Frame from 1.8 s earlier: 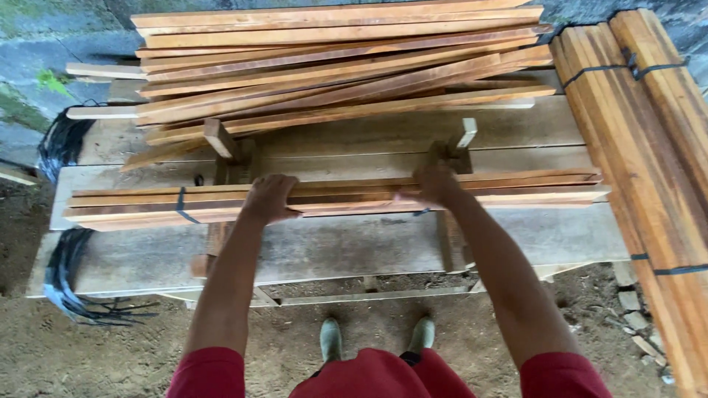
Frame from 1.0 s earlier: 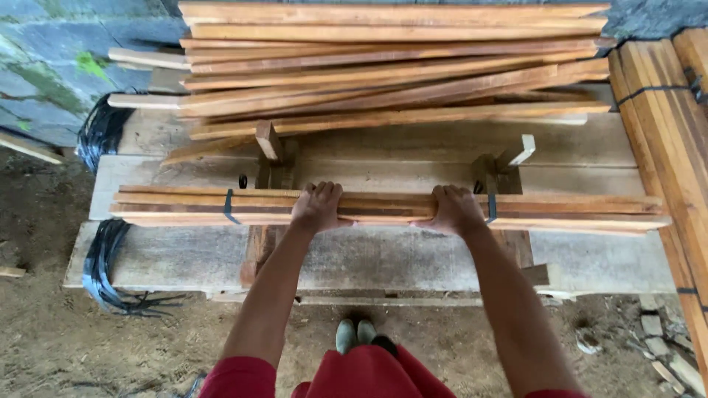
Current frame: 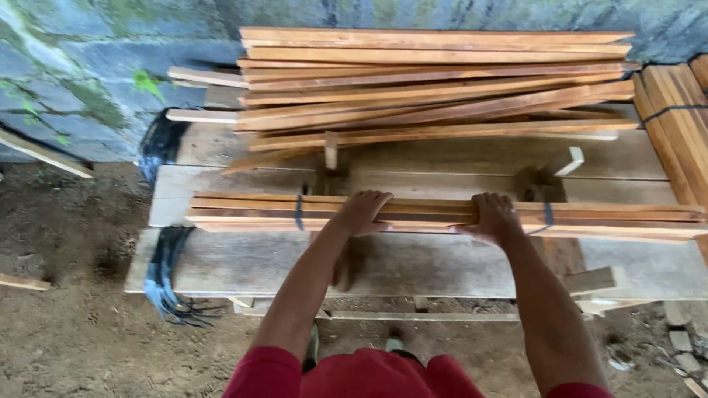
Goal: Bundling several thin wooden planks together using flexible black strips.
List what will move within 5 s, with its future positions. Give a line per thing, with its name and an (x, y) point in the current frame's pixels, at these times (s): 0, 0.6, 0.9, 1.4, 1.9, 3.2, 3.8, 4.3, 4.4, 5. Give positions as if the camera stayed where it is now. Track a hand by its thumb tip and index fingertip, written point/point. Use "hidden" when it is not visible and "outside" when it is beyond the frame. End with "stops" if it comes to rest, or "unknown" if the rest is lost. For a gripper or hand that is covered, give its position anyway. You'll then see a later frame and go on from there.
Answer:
bundle of thin wooden planks tied with black strips: (437, 217) (428, 215) (420, 215) (405, 214) (403, 213) (412, 211) (422, 214) (423, 209) (421, 208) (428, 210)
left hand: (387, 229)/(389, 197) (271, 230)/(258, 193) (273, 227)/(255, 196) (218, 189)/(225, 181) (184, 195)/(204, 185) (200, 184)/(212, 187) (295, 204)/(286, 195) (379, 225)/(373, 194) (385, 224)/(379, 192) (389, 227)/(380, 196)
right hand: (455, 234)/(473, 204) (338, 228)/(363, 202) (324, 232)/(346, 203) (305, 230)/(320, 192) (242, 224)/(251, 187) (255, 223)/(259, 189) (311, 222)/(315, 192) (434, 228)/(440, 195) (450, 228)/(455, 195) (480, 229)/(498, 202)

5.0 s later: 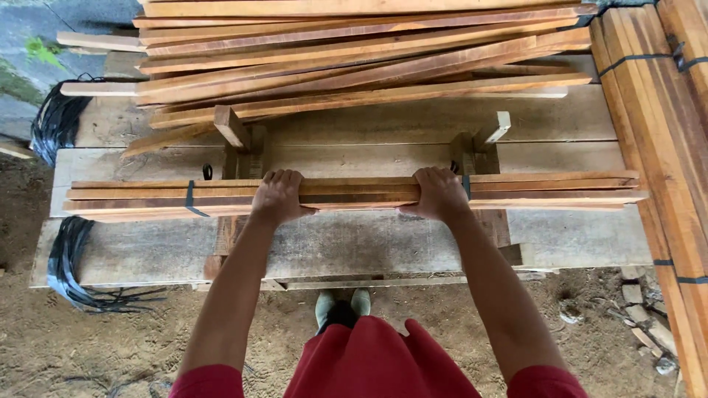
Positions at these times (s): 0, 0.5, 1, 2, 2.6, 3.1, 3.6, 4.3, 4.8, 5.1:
bundle of thin wooden planks tied with black strips: (348, 193) (356, 195) (353, 211) (359, 186) (366, 187) (365, 185) (367, 191) (366, 178) (360, 167) (360, 159)
left hand: (311, 214)/(297, 182) (311, 215)/(297, 185) (312, 229)/(295, 199) (339, 179)/(336, 154) (310, 216)/(314, 171) (290, 192)/(314, 169) (291, 213)/(314, 176) (298, 198)/(298, 164) (311, 187)/(298, 155) (309, 160)/(304, 139)
right hand: (402, 211)/(420, 182) (404, 213)/(419, 183) (403, 229)/(420, 199) (359, 180)/(370, 153) (421, 209)/(421, 169) (432, 200)/(426, 172) (435, 207)/(425, 173) (433, 194)/(430, 157) (418, 180)/(426, 146) (421, 171)/(427, 139)

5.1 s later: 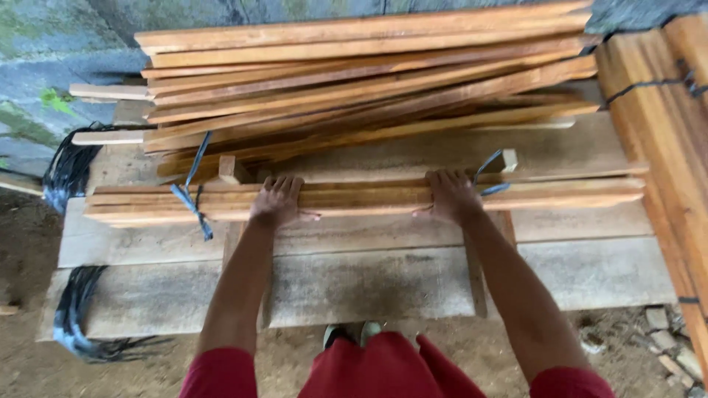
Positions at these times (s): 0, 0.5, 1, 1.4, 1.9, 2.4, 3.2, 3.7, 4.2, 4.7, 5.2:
bundle of thin wooden planks tied with black strips: (363, 198) (363, 196) (365, 194) (365, 193) (355, 192) (350, 195) (371, 198) (378, 205) (377, 205) (367, 204) (371, 202)
left hand: (311, 200)/(305, 180) (356, 211)/(338, 182) (370, 210)/(344, 179) (369, 208)/(345, 178) (367, 211)/(346, 179) (398, 214)/(392, 179) (443, 213)/(424, 178) (499, 211)/(478, 176) (497, 212)/(477, 178) (493, 210)/(473, 178) (361, 218)/(348, 180)
right hand: (425, 208)/(431, 175) (415, 211)/(427, 176) (393, 211)/(411, 180) (394, 209)/(411, 179) (391, 209)/(410, 180) (404, 212)/(404, 171) (512, 208)/(522, 171) (540, 211)/(552, 174) (534, 205)/(558, 179) (533, 209)/(551, 176) (495, 223)/(513, 168)

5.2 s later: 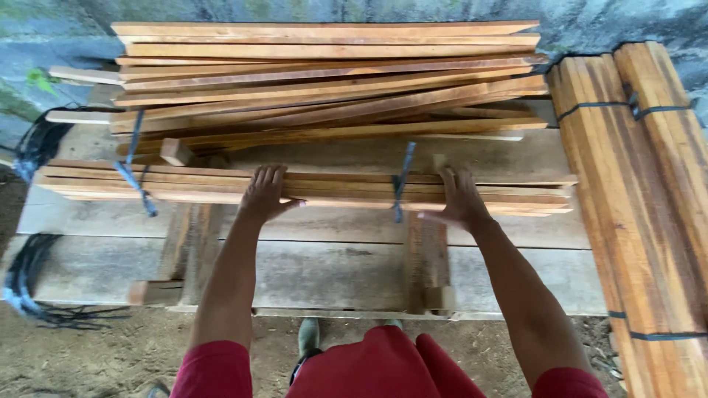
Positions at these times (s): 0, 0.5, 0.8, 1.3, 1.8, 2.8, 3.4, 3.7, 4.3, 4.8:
bundle of thin wooden planks tied with black strips: (304, 189) (315, 186) (304, 185) (301, 183) (299, 185) (245, 188) (273, 181) (283, 185) stops
left hand: (299, 206)/(288, 168) (283, 200)/(270, 165) (282, 203)/(260, 169) (280, 201)/(258, 169) (274, 204)/(266, 169) (86, 183)/(62, 164) (56, 169)/(78, 153) (73, 177)/(100, 162) (76, 178)/(98, 174) (104, 161)/(113, 162)
right hand: (420, 218)/(438, 167) (335, 204)/(354, 171) (335, 202)/(355, 174) (332, 203)/(352, 175) (324, 207)/(342, 171) (149, 199)/(134, 179) (128, 193)/(118, 155) (126, 194)/(124, 165) (125, 193)/(124, 166) (127, 198)/(116, 157)

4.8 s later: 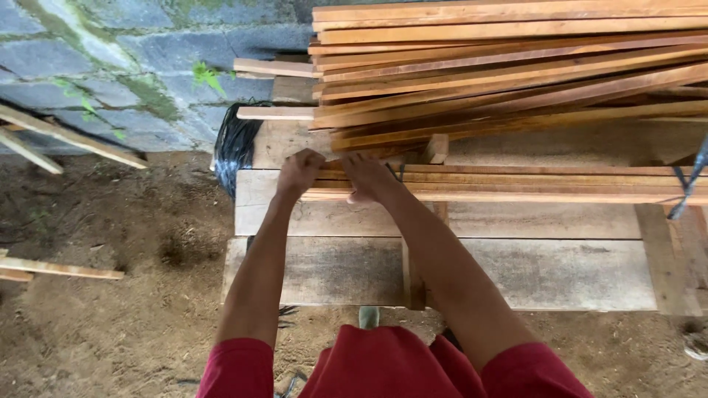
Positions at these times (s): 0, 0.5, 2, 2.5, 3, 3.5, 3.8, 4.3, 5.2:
bundle of thin wooden planks tied with black strips: (559, 185) (563, 185) (523, 183) (531, 223) (537, 211) (544, 205) (542, 206) (550, 203) (535, 211)
left hand: (323, 161)/(325, 162) (397, 178)/(398, 152) (475, 201)/(460, 166) (489, 241)/(468, 207) (489, 206)/(471, 185) (491, 192)/(471, 184) (496, 191)/(477, 182) (498, 195)/(500, 178) (493, 205)/(480, 222)
right hand: (352, 199)/(340, 156) (424, 210)/(413, 173) (568, 202)/(586, 168) (579, 243)/(594, 211) (585, 217)/(586, 190) (585, 204)/(596, 180) (582, 199)/(593, 180) (579, 196)/(590, 185) (578, 188)/(605, 202)

